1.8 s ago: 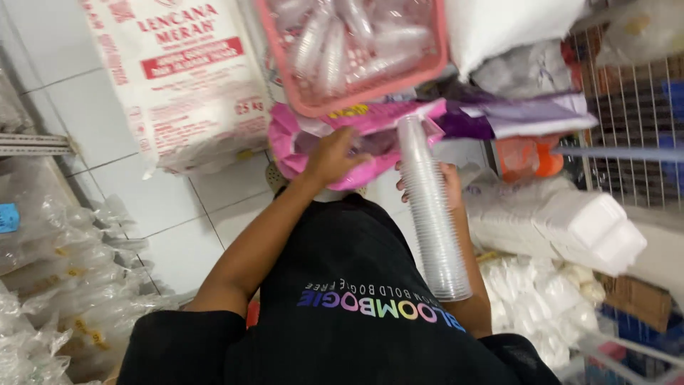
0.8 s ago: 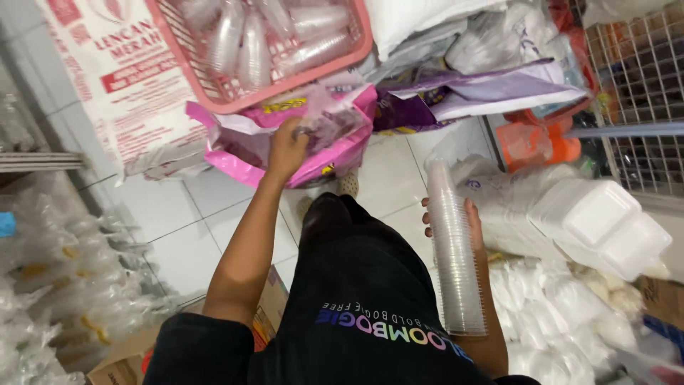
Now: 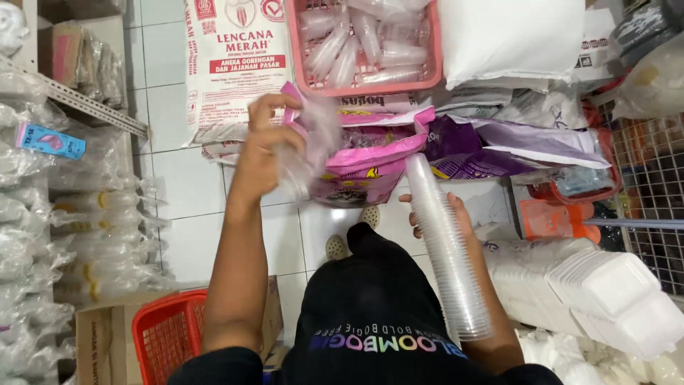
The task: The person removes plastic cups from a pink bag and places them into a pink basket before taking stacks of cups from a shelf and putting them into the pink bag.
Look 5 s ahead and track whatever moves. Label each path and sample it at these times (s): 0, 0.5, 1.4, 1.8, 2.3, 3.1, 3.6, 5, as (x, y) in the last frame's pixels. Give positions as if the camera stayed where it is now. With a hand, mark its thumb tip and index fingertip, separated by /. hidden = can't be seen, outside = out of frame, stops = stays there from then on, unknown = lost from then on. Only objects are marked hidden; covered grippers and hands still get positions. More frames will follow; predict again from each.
tall stack of clear plastic cups: (447, 248) (376, 267) (421, 274) (448, 298) (390, 287) (376, 268) (218, 271) outside
clear plastic sleeve with purple print: (308, 144) (272, 252) (355, 318) (401, 334) (389, 290) (376, 271) (226, 271) outside
left hand: (295, 143)/(295, 135) (255, 253)/(262, 261) (343, 324)/(336, 341) (394, 319)/(389, 329) (415, 328)/(416, 339) (325, 289)/(334, 276) (193, 283)/(216, 246) outside
right hand: (457, 192)/(412, 187) (334, 231)/(308, 222) (378, 252)/(348, 261) (388, 291)/(371, 300) (357, 248)/(348, 255) (356, 269)/(347, 245) (243, 223)/(239, 211) outside

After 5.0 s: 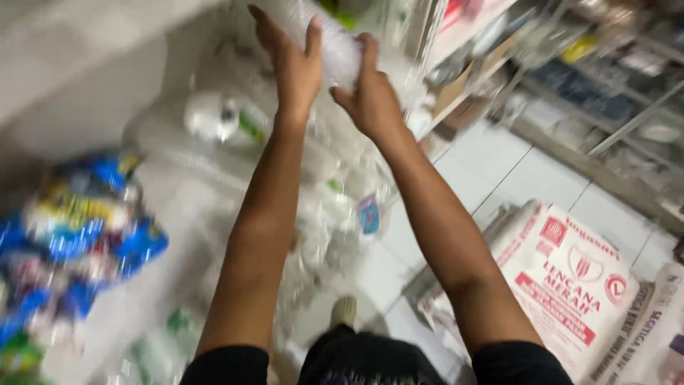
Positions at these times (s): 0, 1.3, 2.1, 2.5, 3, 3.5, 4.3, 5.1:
tall stack of clear plastic cups: hidden hidden outside outside outside outside (556, 345) outside
left hand: (319, 26)/(261, 8) outside outside outside outside outside (559, 336)/(557, 338) outside/(604, 364)
right hand: (339, 92)/(366, 35) outside outside outside outside outside outside outside

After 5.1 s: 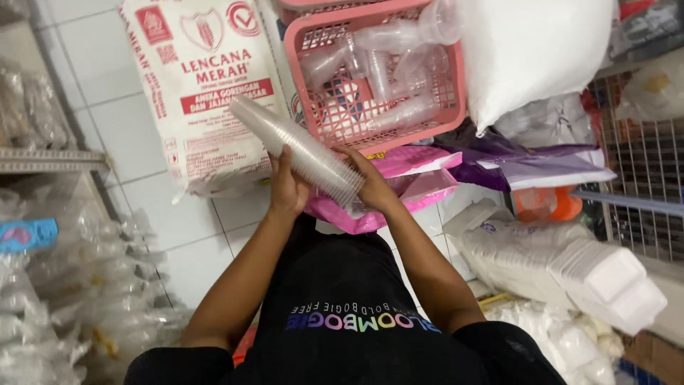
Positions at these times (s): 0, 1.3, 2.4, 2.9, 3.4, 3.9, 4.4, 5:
tall stack of clear plastic cups: (297, 150) (248, 171) (323, 174) (276, 219) (261, 176) (413, 188) (518, 279) (523, 288)
short stack of clear plastic cups: hidden hidden (374, 123) (351, 124) (430, 121) (472, 242) hidden hidden
short stack of clear plastic cups: (404, 114) (357, 138) (378, 203) hidden hidden hidden hidden hidden
left hand: (289, 152)/(286, 133) (240, 170)/(235, 151) (301, 166)/(298, 149) (254, 220)/(258, 202) (241, 172)/(241, 154) (387, 173)/(371, 152) (474, 242)/(459, 246) (361, 196)/(359, 194)
right hand: (340, 190)/(334, 146) (389, 129)/(398, 106) (381, 214)/(387, 170) (368, 128)/(381, 118) (430, 141)/(448, 130) (469, 252)/(487, 222) (529, 223)/(496, 197) (518, 234)/(488, 207)

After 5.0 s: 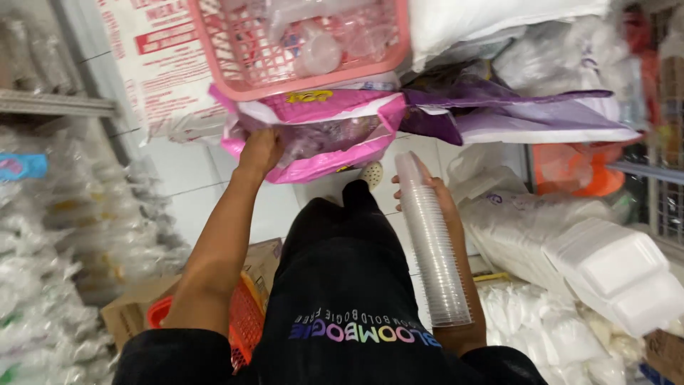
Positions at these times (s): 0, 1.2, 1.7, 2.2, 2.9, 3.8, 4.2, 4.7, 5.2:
tall stack of clear plastic cups: (433, 241) (276, 208) (278, 188) (242, 267) (50, 325) outside outside outside outside
clear plastic sleeve with purple print: hidden (207, 223) (283, 200) (238, 271) (48, 328) outside outside outside outside
left hand: (280, 142)/(280, 140) (266, 364)/(263, 348) (214, 271)/(230, 250) (209, 262)/(228, 225) (30, 348)/(21, 298) outside outside outside outside
right hand: (427, 179)/(409, 153) (240, 115)/(237, 74) (217, 94)/(197, 81) (232, 244)/(216, 203) (135, 295)/(154, 285) (16, 312)/outside outside outside outside

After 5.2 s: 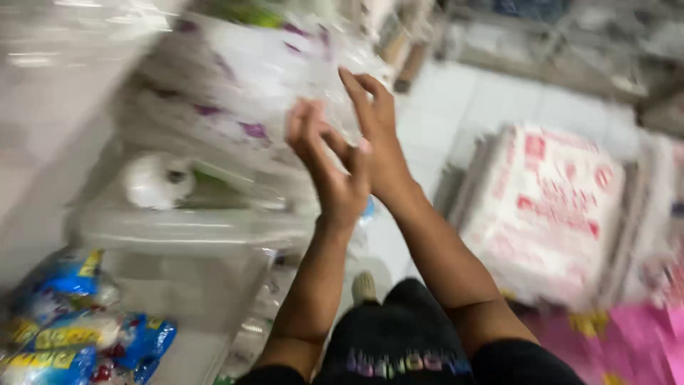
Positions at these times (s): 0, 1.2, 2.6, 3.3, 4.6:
tall stack of clear plastic cups: hidden (679, 267) (618, 361) (648, 337) (642, 283)
left hand: (360, 140)/(319, 112) (643, 308)/(647, 292) (627, 364)/(618, 352) (623, 315)/(624, 316) (630, 254)/(640, 277)
right hand: (330, 133)/(351, 78) outside (680, 351)/outside outside outside

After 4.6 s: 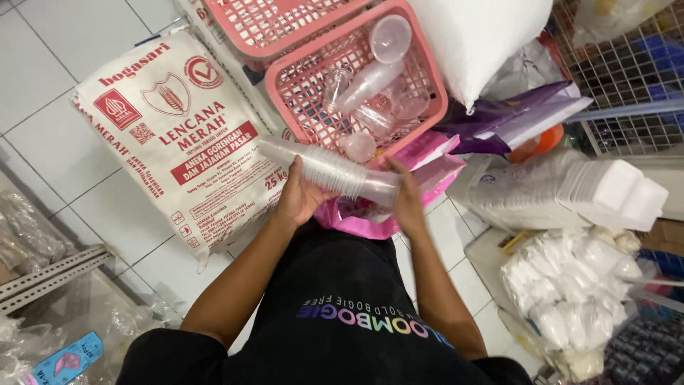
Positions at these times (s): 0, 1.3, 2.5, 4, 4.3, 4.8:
tall stack of clear plastic cups: (321, 168) (273, 169) (255, 182) (271, 236) (313, 239) (353, 268)
pink plastic basket: (357, 91) (357, 91) (357, 91) (357, 91) (357, 91) (392, 133)
short stack of clear plastic cups: (370, 84) (370, 84) (370, 84) (354, 109) (367, 113) (446, 105)
left hand: (290, 158)/(319, 151) (234, 172)/(265, 153) (208, 185)/(243, 167) (236, 270)/(241, 231) (287, 278)/(282, 236) (337, 319)/(319, 273)
right hand: (396, 179)/(391, 157) (376, 135)/(387, 107) (389, 101)/(387, 83) (381, 90)/(392, 78) (399, 94)/(403, 82) (446, 100)/(450, 76)

